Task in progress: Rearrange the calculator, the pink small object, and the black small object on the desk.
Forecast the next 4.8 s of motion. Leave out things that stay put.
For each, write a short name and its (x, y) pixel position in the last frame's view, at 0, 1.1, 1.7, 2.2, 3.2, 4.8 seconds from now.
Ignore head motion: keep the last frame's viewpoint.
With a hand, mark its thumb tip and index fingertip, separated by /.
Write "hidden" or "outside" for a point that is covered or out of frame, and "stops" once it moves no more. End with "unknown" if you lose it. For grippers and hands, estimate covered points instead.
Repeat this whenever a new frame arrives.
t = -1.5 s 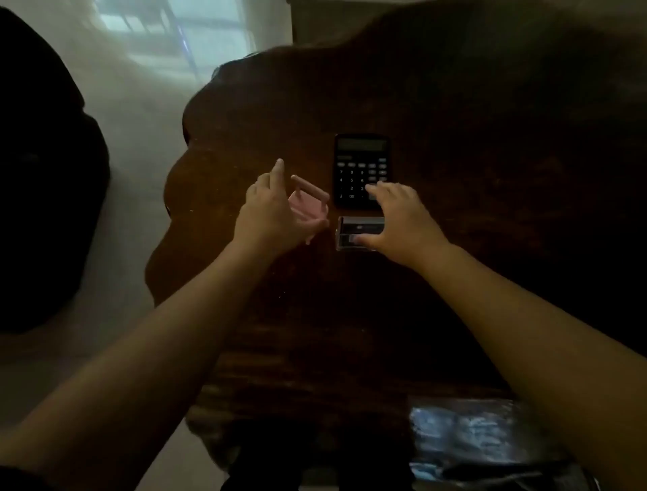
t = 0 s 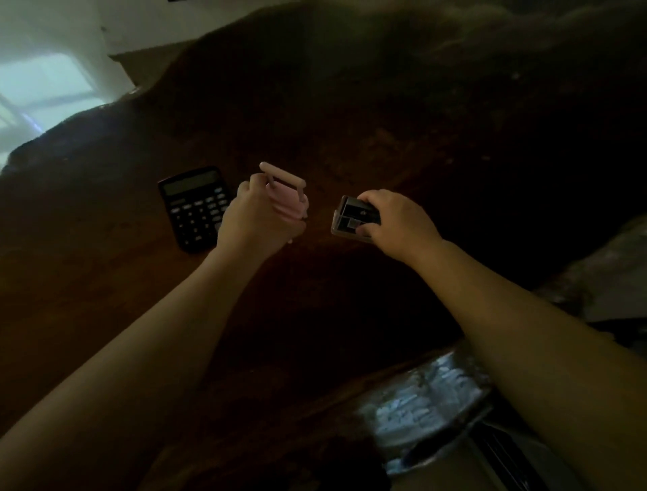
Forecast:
black calculator: (197, 209) (197, 209) (197, 209) (197, 209) (198, 201) (397, 190)
small pink toy chair: (285, 197) (455, 220) (451, 224) stops
black card in clear holder: (357, 220) (483, 266) (492, 262) (496, 271) stops
left hand: (303, 224)/(269, 181) (460, 248)/(445, 197) (420, 240)/(391, 197) (251, 227)/(200, 190) (243, 213)/(181, 181) (393, 215)/(368, 169)
right hand: (358, 231)/(356, 203) (491, 271)/(498, 246) (495, 259)/(524, 231) (332, 276)/(342, 238) (287, 307)/(290, 260) (316, 316)/(324, 276)

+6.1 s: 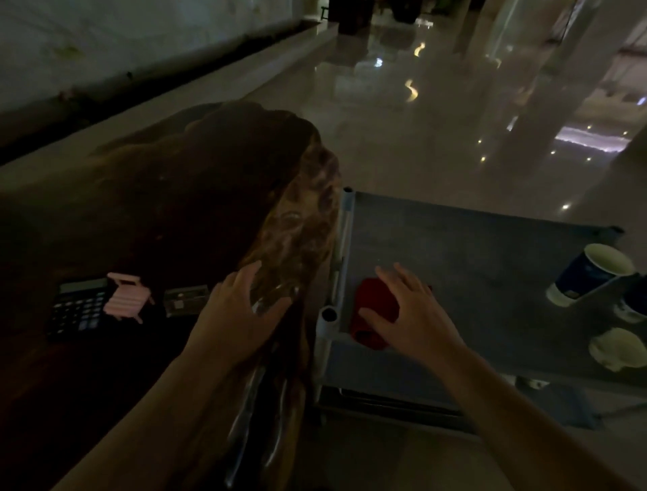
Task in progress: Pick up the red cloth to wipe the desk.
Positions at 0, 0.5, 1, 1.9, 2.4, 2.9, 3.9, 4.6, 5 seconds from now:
red cloth: (378, 313) (378, 313) (396, 322) (170, 394) outside outside outside outside outside
left hand: (290, 297)/(258, 261) (391, 294)/(368, 274) (385, 298)/(372, 306) (79, 443)/(91, 398) outside outside outside outside outside
right hand: (362, 309)/(378, 264) (415, 306)/(432, 283) (419, 305)/(427, 302) (179, 372)/(161, 385) outside outside outside outside outside

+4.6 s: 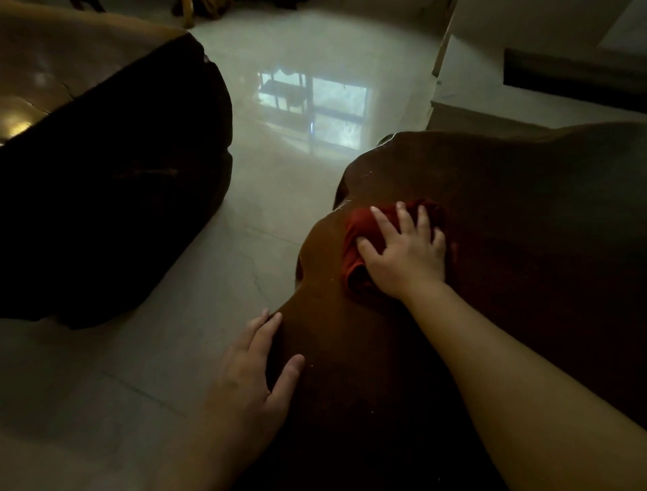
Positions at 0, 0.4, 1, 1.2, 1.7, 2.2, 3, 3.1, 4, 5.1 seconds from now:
red cloth: (392, 248) (340, 258) (524, 342) (578, 378) (494, 368) (295, 395) outside outside (389, 465) outside
left hand: (299, 351)/(277, 300) (291, 346)/(279, 301) (398, 388)/(372, 325) (446, 410)/(417, 333) (378, 483)/(317, 334) outside/(202, 378) outside/(372, 402) outside/(399, 410) outside/(214, 418) outside/(480, 449)
right hand: (359, 237)/(376, 204) (316, 263)/(323, 222) (531, 353)/(531, 304) (597, 394)/(599, 342) (467, 381)/(487, 323) (227, 466)/(250, 376) outside outside outside/(361, 439) outside

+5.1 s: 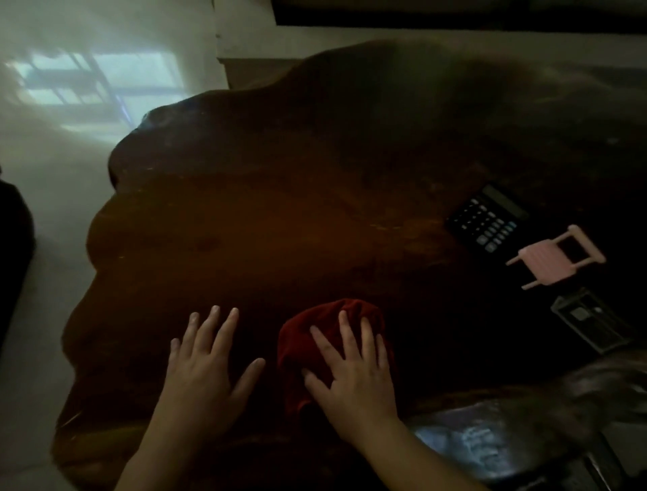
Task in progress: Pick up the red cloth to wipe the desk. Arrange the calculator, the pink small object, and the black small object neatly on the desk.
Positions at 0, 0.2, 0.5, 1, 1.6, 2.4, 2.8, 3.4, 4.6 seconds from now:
black calculator: (488, 220) (488, 220) (488, 220) (488, 220) (494, 217) (422, 201) (264, 199) (176, 239) hidden
small pink toy chair: (551, 260) (551, 260) (551, 260) (551, 260) (533, 265) (490, 238) (350, 218) (241, 227) (236, 228)
red cloth: (329, 354) (328, 354) (324, 352) (344, 364) stops
left hand: (260, 361)/(230, 304) (291, 358)/(261, 299) (312, 337)/(283, 282) (448, 263)/(411, 204) (517, 253)/(483, 189) (450, 234)/(399, 176) (297, 226)/(230, 189) (216, 257)/(137, 235) (457, 308)/(437, 251)
right hand: (303, 369)/(314, 322) (303, 372)/(317, 321) (309, 371)/(320, 319) (474, 285)/(497, 254) (542, 270)/(588, 227) (485, 254)/(525, 195) (346, 243)/(353, 171) (247, 249)/(215, 190) (543, 319)/(574, 278)

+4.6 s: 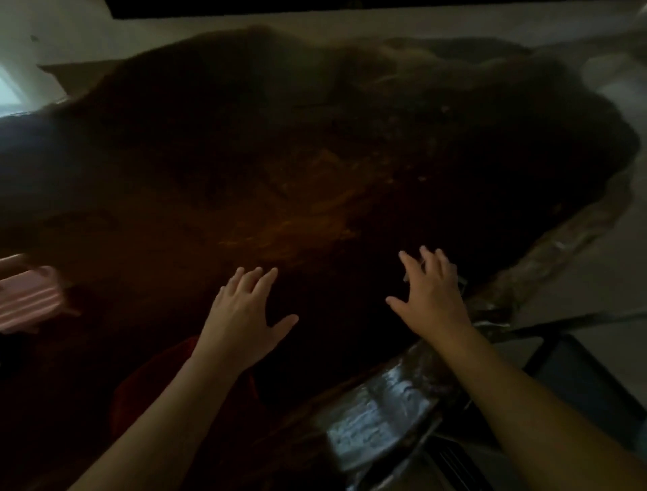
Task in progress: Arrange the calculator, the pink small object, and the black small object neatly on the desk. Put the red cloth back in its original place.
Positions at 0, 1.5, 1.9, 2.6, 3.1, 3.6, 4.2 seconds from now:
black card in clear holder: (437, 280) (144, 274) (110, 286) (102, 289) stops
red cloth: (182, 405) (182, 405) (182, 405) (182, 405) (202, 407) (203, 402) (185, 464)
left hand: (298, 315)/(274, 260) (68, 406)/(17, 368) (59, 413)/(8, 377) (103, 389)/(53, 350) (140, 398)/(104, 384) (152, 396)/(137, 396) outside/(84, 487)
right hand: (388, 296)/(406, 250) (147, 284)/(125, 254) (120, 292)/(91, 264) (146, 330)/(150, 265) (189, 364)/(221, 313) (201, 368)/(216, 361) (223, 488)/(222, 455)

